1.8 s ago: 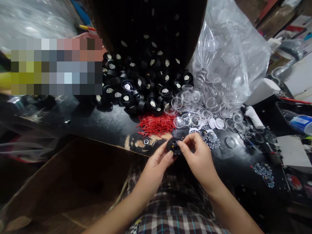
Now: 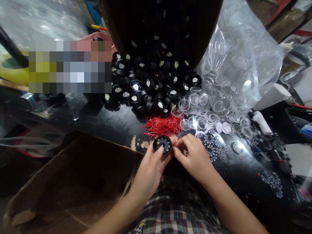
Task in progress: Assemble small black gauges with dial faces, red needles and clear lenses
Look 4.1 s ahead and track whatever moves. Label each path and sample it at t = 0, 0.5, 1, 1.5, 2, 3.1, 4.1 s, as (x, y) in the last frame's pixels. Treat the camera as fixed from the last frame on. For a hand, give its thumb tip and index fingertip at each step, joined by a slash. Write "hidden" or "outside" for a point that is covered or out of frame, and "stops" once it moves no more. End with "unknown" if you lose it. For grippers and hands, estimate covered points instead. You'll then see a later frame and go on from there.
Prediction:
black gauge housing with dial face: (162, 145) (172, 144) (172, 149) (174, 145) (174, 143) (180, 146) (171, 154)
red gauge needle: hidden (174, 147) (175, 147) (176, 147) (174, 143) (181, 146) hidden
clear round lens: hidden hidden hidden hidden (187, 136) (180, 145) (173, 153)
left hand: (162, 144)/(165, 138) (174, 147)/(174, 138) (174, 152)/(174, 145) (175, 151)/(174, 138) (171, 145)/(171, 136) (175, 142)/(181, 139) (175, 156)/(176, 146)
right hand: (176, 147)/(178, 148) (178, 149)/(178, 153) (178, 153)/(180, 162) (181, 150)/(177, 150) (193, 132)/(193, 135) (189, 144)/(182, 134) (175, 145)/(177, 152)

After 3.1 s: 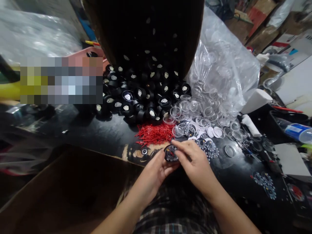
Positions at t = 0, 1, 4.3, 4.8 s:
black gauge housing with dial face: (171, 153) (161, 162) hidden hidden
clear round lens: (171, 152) (163, 161) hidden hidden
left hand: (166, 149)/(172, 146) (165, 164)/(167, 153) unknown
right hand: (180, 151)/(173, 141) (163, 153)/(167, 159) (216, 175)/(210, 166) (218, 168)/(211, 151)

